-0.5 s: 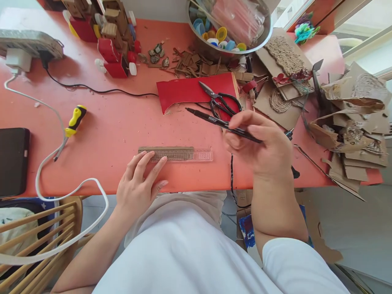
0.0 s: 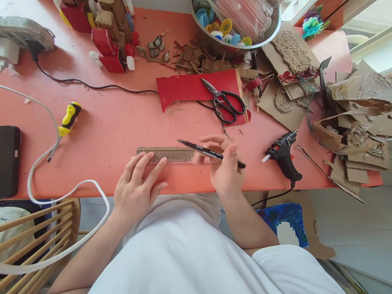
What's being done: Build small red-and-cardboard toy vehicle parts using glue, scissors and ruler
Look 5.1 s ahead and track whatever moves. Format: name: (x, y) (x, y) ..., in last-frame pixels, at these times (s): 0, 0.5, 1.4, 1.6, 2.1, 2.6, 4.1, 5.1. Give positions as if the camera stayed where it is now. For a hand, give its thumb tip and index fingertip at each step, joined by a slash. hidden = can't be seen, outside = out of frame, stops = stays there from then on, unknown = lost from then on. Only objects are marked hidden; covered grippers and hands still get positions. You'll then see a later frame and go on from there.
red and brown cardboard strip: (166, 154) (166, 154) (166, 154) (166, 154) (166, 154) (169, 151) (160, 103) (175, 104)
black-handled scissors: (221, 98) (221, 98) (221, 98) (221, 98) (221, 98) (221, 98) (218, 101) (203, 125)
black marker pen: (211, 154) (207, 157) (207, 161) (208, 163) (211, 180) (221, 200) (199, 145) (199, 145)
clear plastic ruler: (176, 157) (175, 157) (175, 156) (176, 156) (171, 167) (181, 174) (183, 149) (183, 149)
left hand: (161, 177)/(166, 157) (161, 178)/(166, 158) (162, 176)/(167, 156) (161, 175)/(166, 156) (154, 178)/(164, 168) (165, 147)/(169, 139) (173, 90)/(171, 86) (179, 100)/(174, 101)
right hand: (229, 140)/(204, 155) (197, 147)/(195, 162) (196, 147)/(193, 161) (195, 149)/(194, 162) (191, 169)/(188, 164) (200, 177)/(192, 181) (221, 114)/(224, 116) (185, 141)/(197, 139)

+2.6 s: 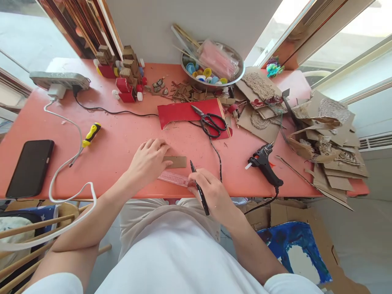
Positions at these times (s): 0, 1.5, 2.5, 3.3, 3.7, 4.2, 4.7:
red and brown cardboard strip: (167, 162) (159, 123) (170, 123) (170, 123) (169, 122) (166, 121) (169, 124)
black-handled scissors: (207, 120) (205, 122) (188, 138) (188, 138) (187, 139) stops
black marker pen: (199, 188) (183, 149) stops
clear plastic ruler: (175, 179) (181, 162) stops
left hand: (164, 158)/(167, 151) (169, 115)/(168, 112) (173, 121)/(169, 122) (171, 122)/(170, 123) (170, 121)/(167, 122) (170, 121)/(164, 121) (172, 123)/(167, 126)
right hand: (193, 183)/(185, 185) (210, 132)/(212, 133) (177, 150)/(188, 150) (176, 150)/(183, 151) (175, 146)/(185, 153) (174, 143)/(192, 153) (173, 143)/(189, 154)

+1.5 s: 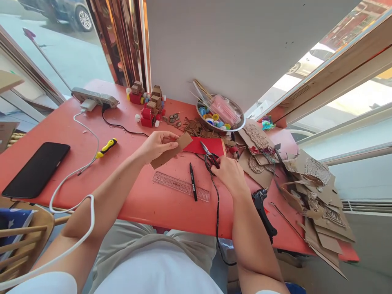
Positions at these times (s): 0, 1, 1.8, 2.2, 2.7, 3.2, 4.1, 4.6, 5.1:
red and brown cardboard strip: (171, 150) (182, 153) (183, 154) (182, 153) (180, 152) (182, 155) (178, 153) (185, 157) (189, 154)
black-handled scissors: (209, 156) (197, 171) (197, 172) (195, 172) (194, 173) (194, 173) (214, 155) (205, 153) (208, 150)
left hand: (182, 145)/(180, 142) (184, 151)/(181, 151) (182, 152)/(181, 153) (182, 151)/(180, 151) (182, 151)/(177, 150) (184, 154)/(179, 155) (184, 148)/(181, 142) (194, 151)/(182, 147) (194, 146)/(184, 145)
right hand: (212, 165)/(214, 167) (184, 179)/(192, 180) (185, 180)/(187, 179) (184, 176)/(189, 182) (183, 172)/(196, 184) (182, 172)/(193, 184) (204, 158)/(212, 166) (198, 157)/(197, 157) (186, 166)/(184, 171)

